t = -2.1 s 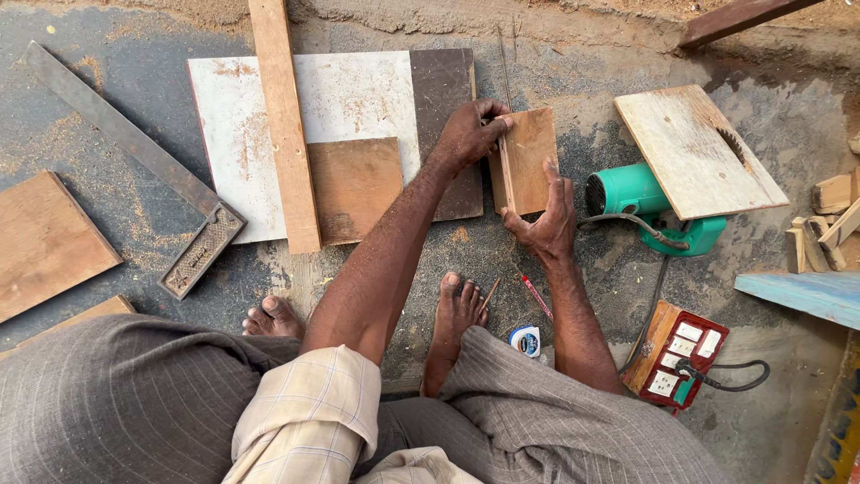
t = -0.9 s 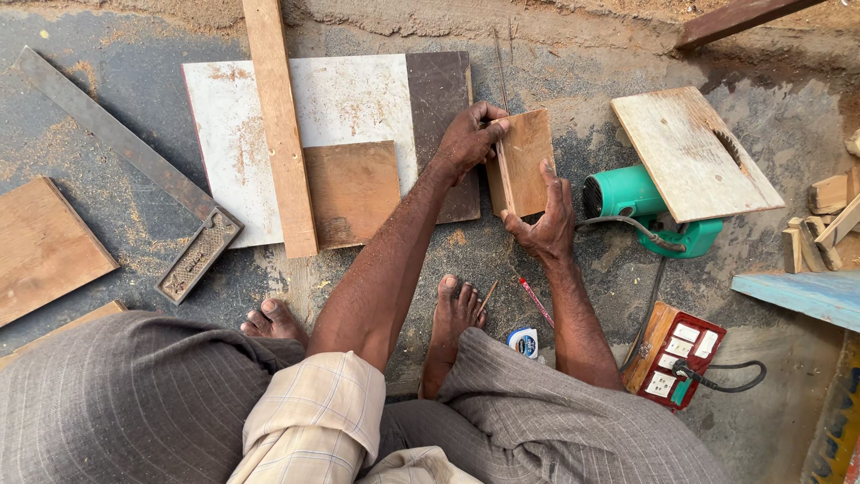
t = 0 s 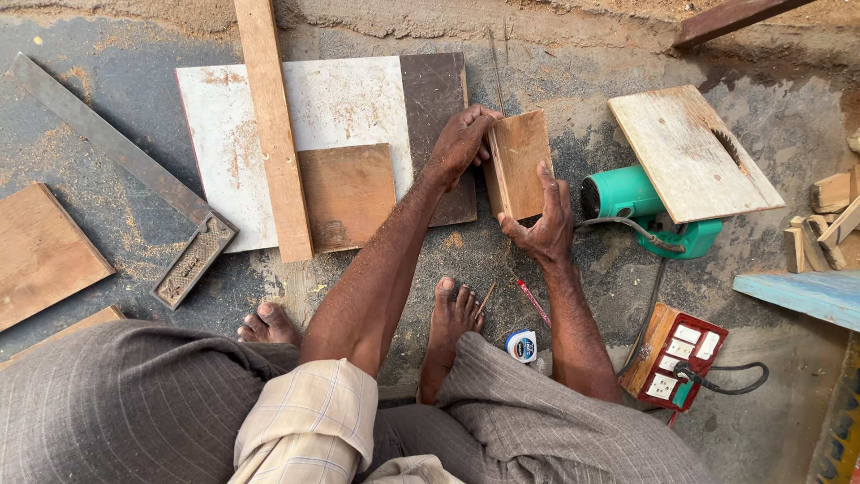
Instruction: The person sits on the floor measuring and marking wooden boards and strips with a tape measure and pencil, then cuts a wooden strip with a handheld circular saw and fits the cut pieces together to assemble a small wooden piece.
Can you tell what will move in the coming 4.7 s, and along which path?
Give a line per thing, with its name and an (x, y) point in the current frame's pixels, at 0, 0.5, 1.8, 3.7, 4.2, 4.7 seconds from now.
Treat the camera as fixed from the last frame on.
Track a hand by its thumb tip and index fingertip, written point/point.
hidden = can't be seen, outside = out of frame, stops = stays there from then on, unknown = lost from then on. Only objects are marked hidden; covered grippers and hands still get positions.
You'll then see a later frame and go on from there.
small light-brown wooden board: (524, 163) (497, 172) (483, 144) (470, 150) stops
small brown grained wooden board: (493, 173) (466, 176) (454, 148) (443, 151) stops
blue and white tape measure: (521, 346) (521, 346) (521, 346) (527, 343) (473, 288) (537, 213)
left hand: (496, 116)/(501, 123) (480, 88)/(489, 114) (478, 116)/(467, 96) unknown
right hand: (495, 215)/(543, 161) (478, 228)/(520, 174) (456, 197)/(503, 146) (497, 345)/(519, 322) (456, 297)/(463, 275) (501, 220)/(504, 215)

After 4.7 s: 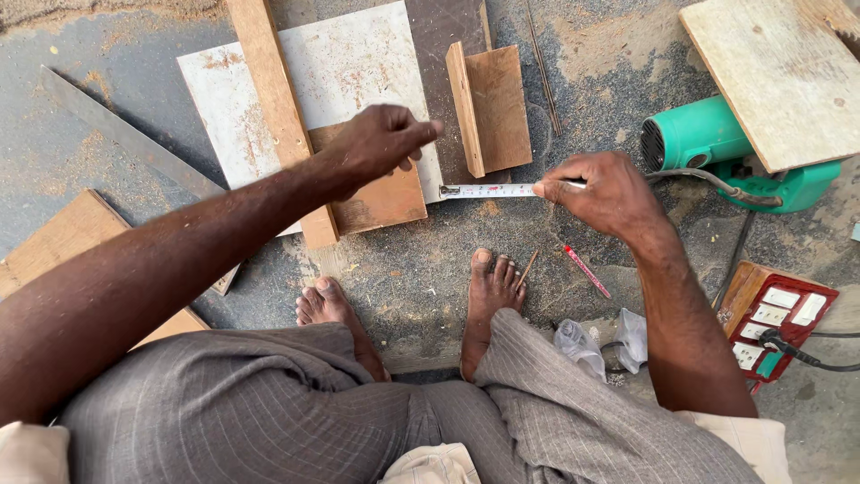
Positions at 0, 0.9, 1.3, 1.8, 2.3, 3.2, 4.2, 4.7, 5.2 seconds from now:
small brown grained wooden board: (465, 109) (464, 90) (465, 90) (463, 91) (463, 91) (341, 39) stops
blue and white tape measure: (578, 186) (537, 147) (535, 147) (536, 148) (536, 149) (596, 125) (572, 124) (547, 127) (541, 130)
left hand: (441, 139)/(421, 161) (484, 120)/(468, 146) (483, 119)/(469, 146) (485, 118)/(471, 146) (482, 120)/(468, 146) (370, 50)/(353, 48) (485, 155)/(481, 109) (483, 155)/(482, 108) (498, 167)/(495, 123)
right hand: (536, 194)/(540, 186) (514, 159)/(525, 156) (519, 156)/(526, 157) (522, 156)/(528, 155) (519, 157)/(527, 156) (569, 135)/(576, 128) (545, 134)/(552, 130) (532, 132)/(526, 122) (523, 132)/(525, 125)

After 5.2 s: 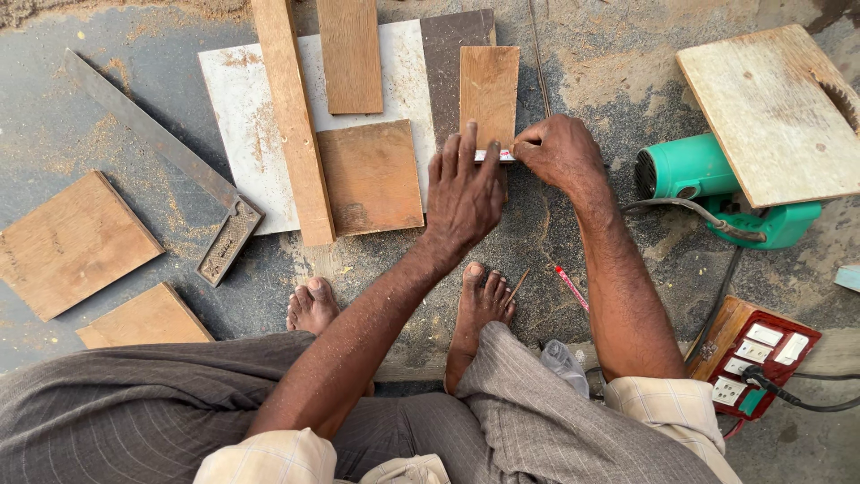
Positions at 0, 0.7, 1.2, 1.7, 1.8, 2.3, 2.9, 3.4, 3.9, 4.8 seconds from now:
blue and white tape measure: (532, 151) (532, 155) (539, 144) (539, 144) (539, 144) (539, 144) hidden hidden hidden (544, 123)
red pencil: (572, 289) (572, 289) (569, 287) (578, 177) (562, 166) (537, 153) (534, 153) (535, 151) (533, 149) (549, 111)
left hand: (489, 183)/(488, 141) (531, 207)/(511, 148) (527, 211)/(511, 147) (518, 208)/(510, 146) (519, 209)/(508, 146) (517, 208)/(505, 149) (517, 208)/(505, 151) (515, 206)/(505, 151) (514, 206)/(506, 147) (510, 184)/(491, 123)
right hand: (516, 151)/(518, 145) (521, 142)/(523, 146) (562, 292)/(577, 295) (575, 184)/(570, 172) (550, 164)/(550, 156) (512, 154)/(513, 142) (513, 155)/(514, 142) (512, 151)/(514, 141) (513, 148)/(515, 136) (518, 126)/(533, 121)

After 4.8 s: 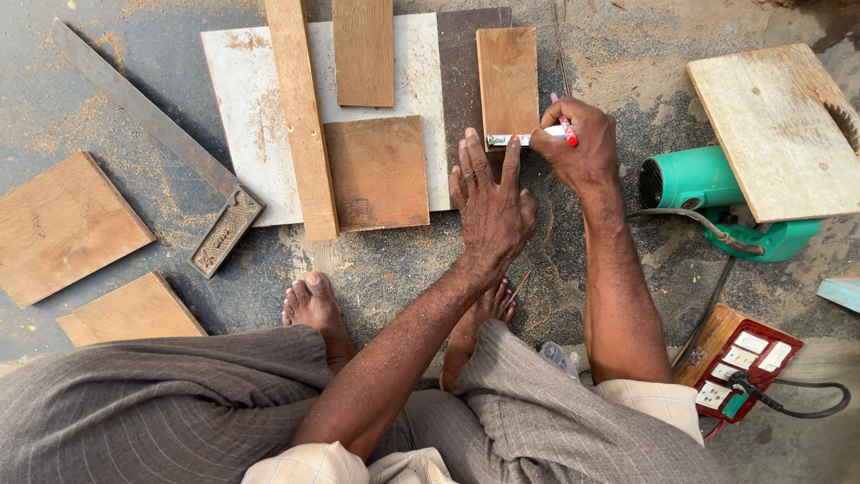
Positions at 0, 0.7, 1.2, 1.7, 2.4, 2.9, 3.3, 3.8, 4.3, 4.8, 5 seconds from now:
small light-brown wooden board: (508, 86) (495, 108) (504, 98) stops
blue and white tape measure: (559, 133) (563, 84) (535, 42) (535, 45) (539, 39) (539, 39) (539, 39) (539, 39) (530, 42) (599, 100) (571, 261)
red pencil: (564, 121) (574, 72) (540, 30) (541, 35) (554, 45) (541, 32) (536, 26) (537, 24) (539, 17) (636, 103) (592, 261)
left hand: (521, 192)/(507, 131) (495, 128)/(468, 91) (532, 111)/(503, 56) (534, 111)/(503, 55) (534, 110)/(506, 52) (537, 105)/(505, 48) (537, 101)/(504, 45) (537, 101)/(505, 44) (536, 101)/(505, 45) (497, 80)/(459, 30) (410, 32)/outside
right hand: (534, 135)/(548, 131) (539, 79)/(548, 77) (505, 35)/(519, 27) (512, 37)/(524, 29) (520, 42)/(518, 32) (513, 39)/(515, 33) (512, 34)/(511, 28) (512, 34)/(514, 30) (517, 23)/(520, 13) (592, 102)/(614, 82) (568, 257)/(585, 233)

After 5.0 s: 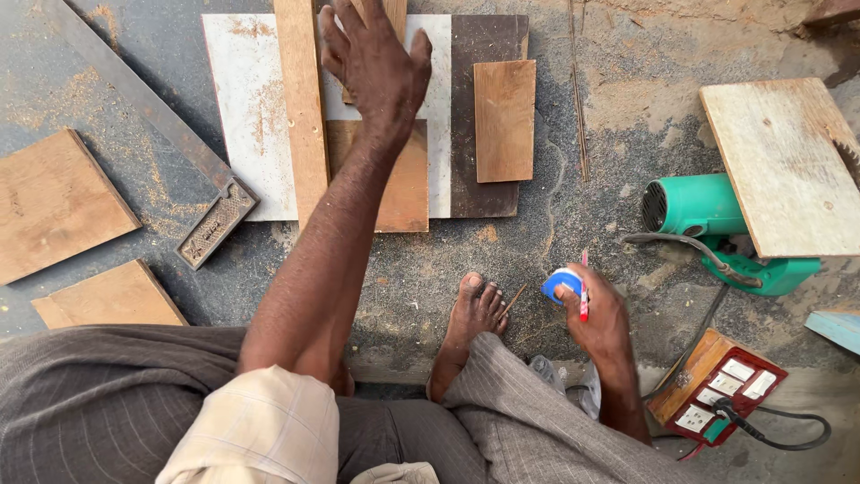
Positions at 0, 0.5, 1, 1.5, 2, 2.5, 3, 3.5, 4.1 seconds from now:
small brown grained wooden board: (376, 40) (377, 41) (419, 85) (373, 57) (358, 57) stops
blue and white tape measure: (563, 285) (558, 311) stops
red pencil: (585, 288) (535, 155) (541, 157) (571, 190) (503, 260) (523, 250) (490, 221) (503, 219) (500, 214)
long wooden strip: (302, 98) (302, 98) (302, 98) (302, 98) (305, 59) (500, 115) (488, 93) (508, 95) (508, 95)
left hand: (420, 41)/outside (411, 58)/outside (453, 99)/(410, 32) (409, 59)/(352, 3) (327, 55)/(284, 41) (514, 110)/(510, 71) (485, 76)/(467, 76) (510, 87)/(475, 54) (507, 86)/(473, 53)
right hand: (561, 282)/(580, 259) (473, 172)/(545, 132) (480, 174)/(542, 129) (535, 178)/(568, 157) (483, 264)/(484, 236) (492, 268)/(509, 216) (468, 233)/(511, 197) (474, 227)/(516, 190) (478, 231)/(517, 187)

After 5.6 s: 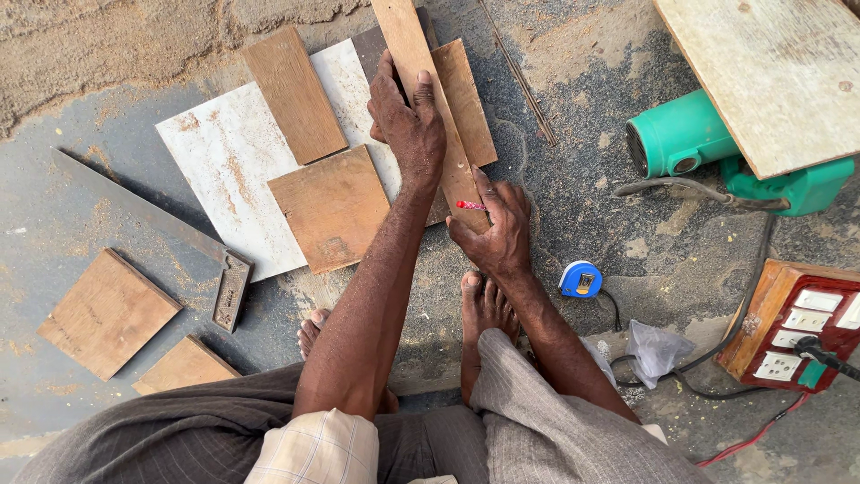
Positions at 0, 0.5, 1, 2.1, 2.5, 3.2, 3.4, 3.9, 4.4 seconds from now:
red pencil: (472, 206) (473, 204) (477, 201) (476, 178) (514, 42) (546, 35) (468, 178) (459, 181) (461, 190)
long wooden strip: (421, 86) (419, 84) (424, 76) (391, 25) (356, 26) (363, 28) (389, 30) (409, 42) (411, 46)
left hand: (423, 78)/(387, 56) (423, 75)/(388, 53) (413, 58)/(372, 42) (388, 38)/(365, 17) (363, 51)/(339, 35) (363, 40)/(339, 22) (378, 32)/(349, 3) (410, 53)/(391, 34) (405, 54)/(403, 46)
right hand: (449, 223)/(477, 168) (455, 222)/(477, 167) (457, 218)/(481, 163) (462, 180)/(479, 130) (466, 53)/(490, 22) (509, 34)/(516, 60) (434, 191)/(474, 148) (433, 191)/(467, 148) (436, 197)/(469, 158)

